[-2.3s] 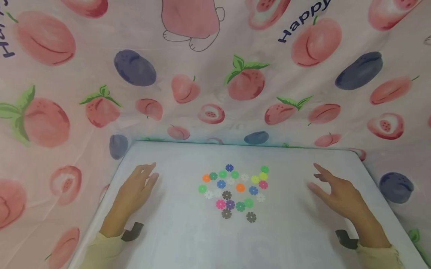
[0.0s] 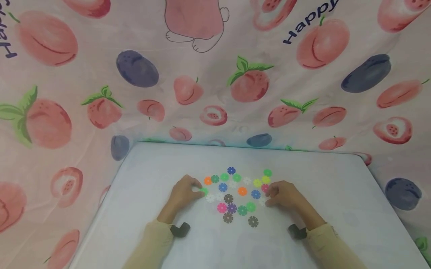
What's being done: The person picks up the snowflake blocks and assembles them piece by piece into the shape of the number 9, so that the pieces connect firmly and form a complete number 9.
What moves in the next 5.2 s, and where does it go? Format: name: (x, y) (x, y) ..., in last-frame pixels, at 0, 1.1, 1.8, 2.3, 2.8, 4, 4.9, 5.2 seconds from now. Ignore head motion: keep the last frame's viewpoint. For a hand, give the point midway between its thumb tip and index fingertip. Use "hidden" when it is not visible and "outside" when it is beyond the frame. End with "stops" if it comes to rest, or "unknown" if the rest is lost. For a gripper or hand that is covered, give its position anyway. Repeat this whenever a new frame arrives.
light green snowflake block: (205, 191) (203, 191) (203, 190) (212, 188) (225, 190) (230, 194) (232, 195) (234, 198)
white snowflake block: (263, 201) (262, 201) (262, 197) (255, 191) (243, 189) (237, 193) stops
left hand: (203, 191) (201, 188) (201, 187) (211, 184) (224, 186) (230, 190) (231, 192) (233, 196)
right hand: (268, 199) (266, 201) (265, 200) (257, 191) (245, 190) (241, 194) stops

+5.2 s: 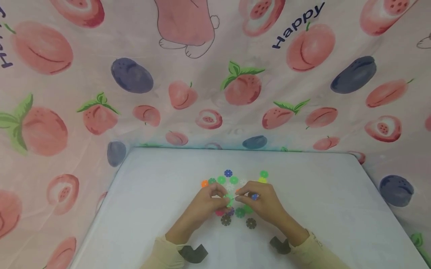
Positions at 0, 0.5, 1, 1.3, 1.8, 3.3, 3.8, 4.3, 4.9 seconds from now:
light green snowflake block: (230, 200) (225, 202) (223, 202) (222, 200) (222, 200) (220, 196) stops
pink snowflake block: (261, 190) (261, 190) (261, 190) (263, 190) (262, 190) (238, 196) stops
right hand: (238, 197) (254, 181) (262, 185) (264, 189) (264, 190) (242, 194) stops

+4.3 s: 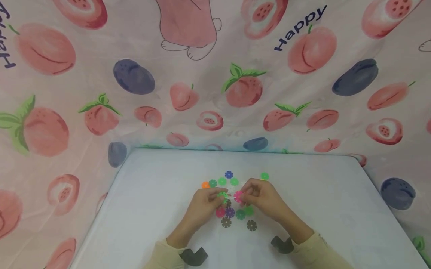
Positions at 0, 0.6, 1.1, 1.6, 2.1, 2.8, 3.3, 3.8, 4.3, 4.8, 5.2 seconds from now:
light green snowflake block: (223, 196) (224, 196) (226, 205) (228, 217) (227, 218) (225, 216) (222, 215) stops
white snowflake block: (230, 197) (232, 197) (232, 202) (232, 208) (229, 208) (227, 206) stops
pink snowflake block: (238, 197) (238, 197) (238, 198) (235, 202) (231, 201) stops
blue snowflake block: (253, 198) (253, 198) (253, 198) (253, 198) (253, 198) (253, 197) (251, 198) (249, 198) (243, 196) (238, 198) (237, 199)
left hand: (227, 195) (228, 195) (230, 203) (233, 202) (229, 202) stops
right hand: (241, 196) (242, 195) (240, 195) (238, 196) (246, 190) (253, 196) (252, 196) (252, 196) (246, 196) (242, 198) (240, 199)

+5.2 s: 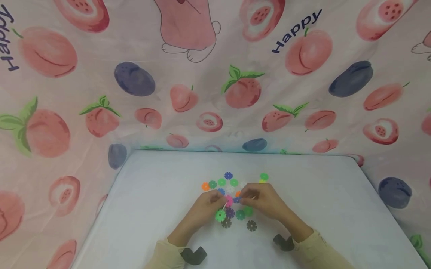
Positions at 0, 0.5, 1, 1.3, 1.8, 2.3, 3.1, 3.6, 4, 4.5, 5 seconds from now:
light green snowflake block: (220, 216) (219, 216) (221, 218) (221, 218) (225, 222) (225, 227) (222, 223) (221, 222) (216, 221) stops
white snowflake block: (224, 207) (224, 208) (226, 209) (226, 210) (228, 212) (227, 216) (222, 213) (220, 212) (218, 211) (217, 211) hidden
pink snowflake block: (229, 201) (229, 202) (230, 203) (230, 204) (232, 206) (228, 208) (222, 204) (222, 204) (223, 205) (223, 207) (225, 208)
blue snowflake block: (237, 200) (236, 200) (238, 202) (237, 204) (238, 202) (231, 202) (225, 197) (224, 197) (227, 199) (228, 199) (230, 201)
yellow snowflake block: (263, 182) (263, 182) (263, 182) (263, 182) (263, 182) (263, 182) (263, 182) (264, 183) (266, 185) (257, 188) (244, 198)
right hand: (240, 199) (238, 201) (240, 202) (238, 203) (243, 198) (262, 180) (265, 180) (264, 184) (265, 185) (258, 187) (246, 196)

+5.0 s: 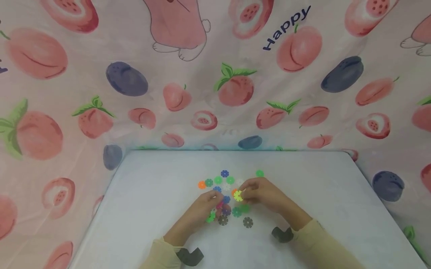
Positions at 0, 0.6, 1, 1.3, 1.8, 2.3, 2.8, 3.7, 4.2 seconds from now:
light green snowflake block: (211, 217) (211, 218) (211, 218) (210, 218) (209, 218) (211, 218) (206, 214) stops
pink snowflake block: (220, 206) hidden hidden hidden hidden hidden (205, 199) stops
yellow snowflake block: (238, 196) (234, 199) (232, 199) (231, 199) (229, 197) (222, 190) (212, 184) stops
left hand: (226, 199) (227, 200) (228, 201) (228, 200) (226, 198) (218, 190) (211, 183) stops
right hand: (241, 193) (236, 197) (234, 198) (234, 198) (234, 196) (241, 192) (237, 193) (224, 189) (225, 173)

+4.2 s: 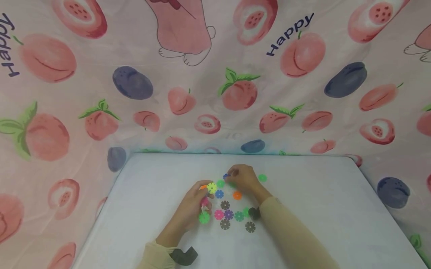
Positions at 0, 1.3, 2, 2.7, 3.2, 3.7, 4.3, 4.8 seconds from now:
light green snowflake block: (205, 218) (215, 230) (215, 231) (212, 233) (211, 234) (212, 232) (213, 223) (210, 226)
pink snowflake block: (205, 203) (209, 213) (210, 213) (210, 214) (210, 215) (209, 214) (203, 208) (202, 212)
blue snowflake block: hidden (212, 205) (213, 206) (214, 207) (214, 208) (212, 207) (205, 201) (203, 203)
yellow snowflake block: (212, 188) (216, 197) (219, 198) (220, 199) (219, 200) (217, 199) (207, 193) (206, 197)
dark blue snowflake block: (226, 177) (224, 185) (225, 195) (225, 197) (224, 198) (221, 194) (210, 188) (209, 189)
left hand: (211, 185) (215, 194) (217, 196) (219, 197) (219, 198) (217, 193) (208, 188) (210, 189)
right hand: (228, 177) (227, 184) (229, 194) (229, 197) (227, 200) (227, 195) (224, 192) (219, 194)

